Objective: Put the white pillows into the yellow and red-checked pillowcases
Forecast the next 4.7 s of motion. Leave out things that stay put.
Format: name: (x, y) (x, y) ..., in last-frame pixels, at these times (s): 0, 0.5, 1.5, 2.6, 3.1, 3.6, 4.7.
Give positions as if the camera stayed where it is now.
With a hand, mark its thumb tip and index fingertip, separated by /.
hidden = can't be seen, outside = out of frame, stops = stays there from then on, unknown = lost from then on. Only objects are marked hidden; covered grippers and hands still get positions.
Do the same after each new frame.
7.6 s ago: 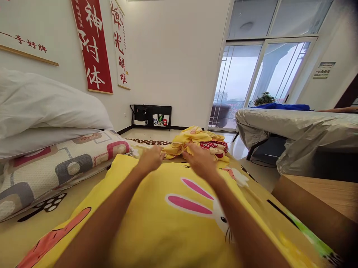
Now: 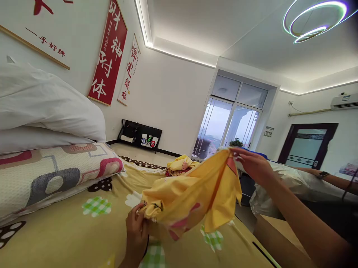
empty yellow rabbit pillowcase: (193, 197) (194, 245) (201, 241) (197, 242) (200, 241) (193, 232) (189, 241)
left hand: (146, 220)/(151, 211) (162, 236)/(166, 227) outside outside (168, 238)/(164, 242) (149, 215)/(146, 223) (141, 209)/(137, 217)
right hand: (237, 156)/(228, 154) (200, 232)/(193, 226) (191, 220)/(187, 225) unknown

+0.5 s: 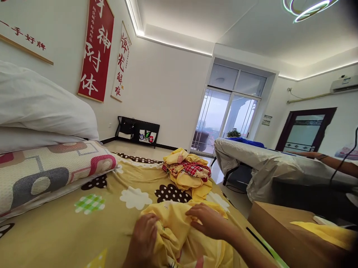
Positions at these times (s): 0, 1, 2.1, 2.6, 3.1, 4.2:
empty yellow rabbit pillowcase: (185, 234) (192, 230) (188, 232) (191, 230) (185, 222) (181, 231)
left hand: (153, 228)/(158, 219) (174, 261)/(175, 264) (174, 266)/outside (159, 230)/(155, 234) (139, 209)/(137, 216) (132, 204)/(129, 212)
right hand: (191, 222)/(184, 217) (183, 211)/(179, 216) unknown

